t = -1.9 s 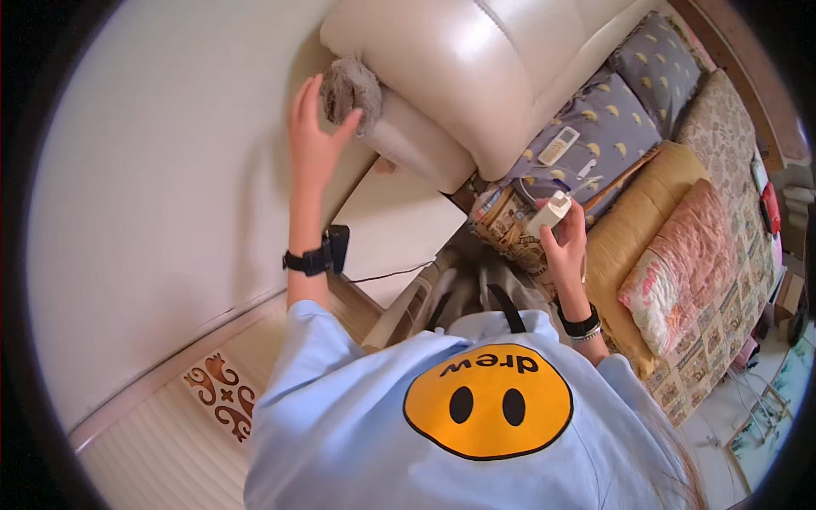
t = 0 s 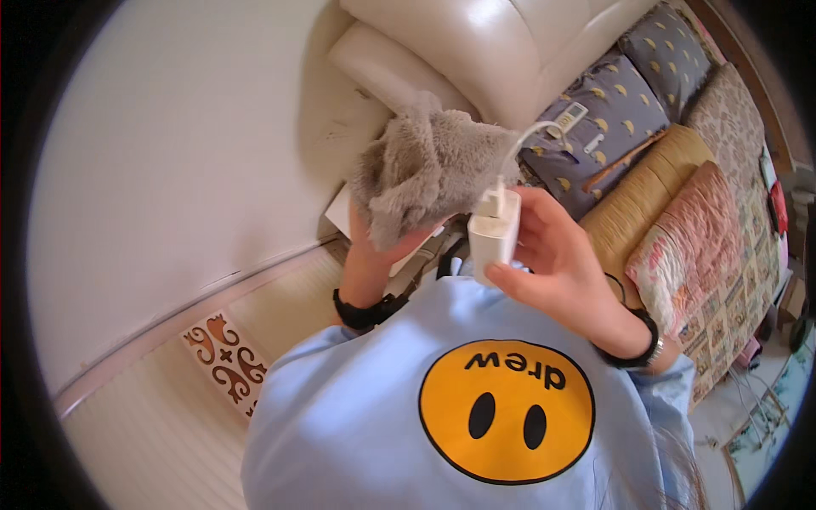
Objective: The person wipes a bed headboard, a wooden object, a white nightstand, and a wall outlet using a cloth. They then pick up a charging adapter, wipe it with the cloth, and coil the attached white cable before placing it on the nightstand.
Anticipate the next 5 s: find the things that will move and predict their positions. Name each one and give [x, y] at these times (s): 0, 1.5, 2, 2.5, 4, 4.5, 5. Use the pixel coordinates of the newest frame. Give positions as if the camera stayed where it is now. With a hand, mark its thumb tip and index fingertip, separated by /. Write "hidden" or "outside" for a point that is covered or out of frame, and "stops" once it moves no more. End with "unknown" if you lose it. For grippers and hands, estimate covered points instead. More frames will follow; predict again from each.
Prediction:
gray fluffy cloth: [427, 168] [484, 177] [478, 180] [453, 176] [491, 173] [502, 184] [550, 185]
white charger with cable: [493, 235] [519, 201] [506, 231] [560, 235] [538, 219] [531, 205] [502, 245]
left hand: [379, 167]/[432, 143] [489, 225]/[505, 197] [476, 217]/[479, 190] [413, 201]/[434, 163] [496, 198]/[493, 164] [480, 178]/[490, 155] [556, 155]/[553, 163]
right hand: [490, 275]/[495, 202] [498, 233]/[520, 172] [490, 255]/[506, 203] [530, 259]/[572, 207] [518, 228]/[531, 204] [517, 228]/[515, 200] [491, 261]/[500, 238]

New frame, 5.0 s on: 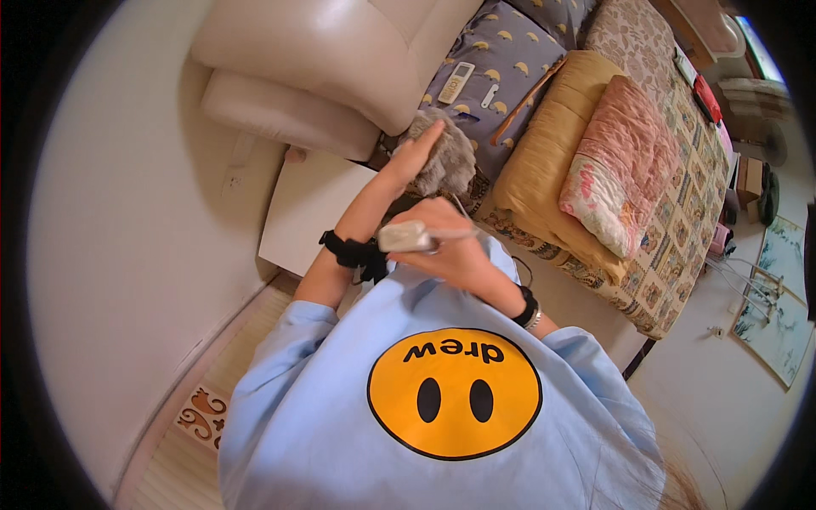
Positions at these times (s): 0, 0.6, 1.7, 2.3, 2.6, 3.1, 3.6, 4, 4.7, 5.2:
gray fluffy cloth: [444, 156] [478, 75] [489, 73] stops
white charger with cable: [404, 237] [512, 202] [454, 174] [357, 143] [335, 172] [286, 245] [311, 229] [334, 230] [311, 220] [347, 215]
left hand: [441, 124]/[444, 132] [491, 82]/[468, 70] [443, 158]/[454, 151] [322, 141]/[362, 123] [300, 170]/[339, 162] [258, 253]/[287, 241] [326, 208]/[329, 206] [325, 222]/[344, 212] [329, 210]/[310, 208] [364, 216]/[345, 203]
right hand: [400, 256]/[400, 231] [501, 200]/[501, 195] [501, 153]/[497, 133] [374, 211]/[389, 226] [374, 226]/[392, 234] [408, 136]/[421, 151] [332, 162]/[326, 184] [367, 131]/[359, 146] [359, 168]/[350, 181] [423, 116]/[404, 126]

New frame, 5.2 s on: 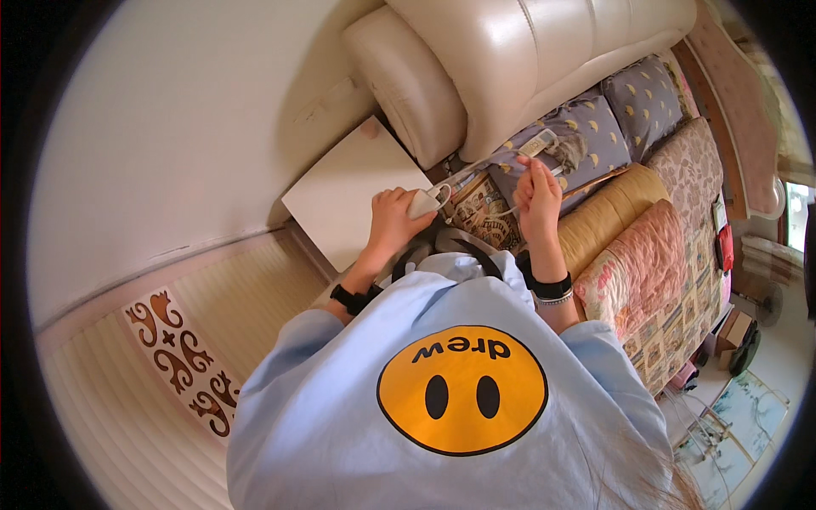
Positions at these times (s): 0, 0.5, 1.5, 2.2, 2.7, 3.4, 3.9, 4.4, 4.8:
white charger with cable: [423, 204] [440, 189] [428, 224] [440, 198] [431, 187] [442, 213] [449, 220] [461, 224] [473, 223]
left hand: [431, 214]/[419, 194] [434, 175]/[445, 177] [445, 232]/[440, 217] [428, 175]/[454, 190] [424, 166]/[442, 175] [441, 194]/[461, 203] [450, 206]/[468, 209] [459, 206]/[475, 209] [474, 208]/[481, 213]
right hand: [538, 161]/[518, 160] [459, 206]/[452, 220] [485, 196]/[490, 215] [439, 237]/[441, 203] [441, 244]/[437, 223] [492, 192]/[485, 195] [473, 182]/[463, 184] [480, 187]/[463, 186] [488, 199]/[483, 195]

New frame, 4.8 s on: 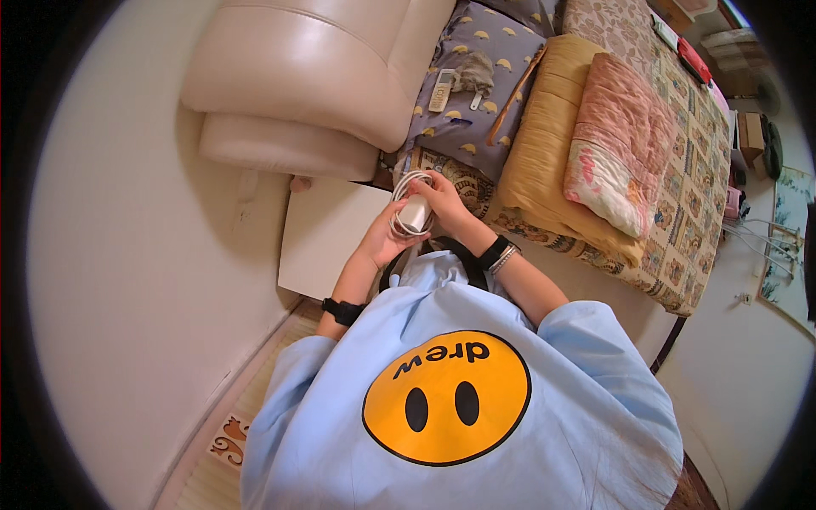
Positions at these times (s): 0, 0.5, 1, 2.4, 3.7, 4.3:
white charger with cable: [413, 213] [421, 204] [431, 196] [429, 186] hidden hidden
left hand: [402, 202]/[416, 198] [401, 195]/[408, 196] [408, 192]/[403, 179] [402, 190]/[403, 184] [329, 205]/[327, 200] [313, 211]/[304, 210]
right hand: [410, 184]/[407, 181] [441, 178]/[433, 178] [452, 174]/[445, 175] [452, 162]/[447, 161] [436, 187]/[433, 192] [472, 146]/[474, 141]

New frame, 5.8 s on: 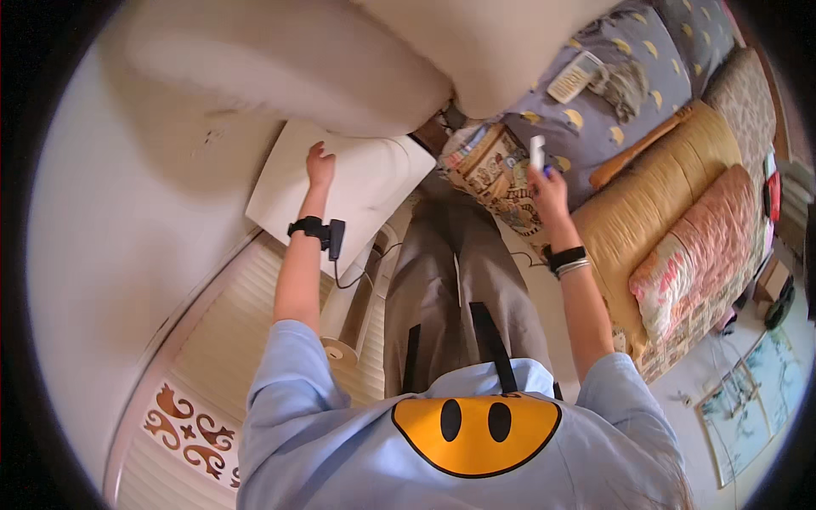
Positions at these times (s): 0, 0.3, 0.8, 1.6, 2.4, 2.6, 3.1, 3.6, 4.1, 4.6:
white charger with cable: hidden [339, 112] [339, 112] [323, 119] [334, 113] [334, 113] [334, 113] [334, 113] hidden hidden
small slim white device: [537, 153] [395, 173] [442, 167] [460, 167] [398, 162] [349, 173] [306, 156] [306, 152] [318, 169] [318, 169]
small blue razor: [547, 171] [415, 180] [457, 177] [473, 180] [419, 169] [369, 175] [324, 156] [318, 153] stops
left hand: [330, 153]/[322, 141] [370, 185]/[363, 171] [372, 162]/[373, 160] [311, 167]/[308, 174] [369, 142]/[355, 135] [344, 172]/[338, 169] [322, 171]/[315, 165] [313, 171]/[308, 151] [325, 182]/[309, 166] [426, 170]/[426, 153]
right hand: [540, 164]/[540, 170] [402, 188]/[410, 191] [447, 176]/[449, 182] [461, 175]/[462, 181] [406, 175]/[416, 177] [359, 183]/[370, 181] [324, 158]/[327, 150] [354, 173]/[352, 166] [615, 126]/[632, 127] [623, 158]/[620, 163]

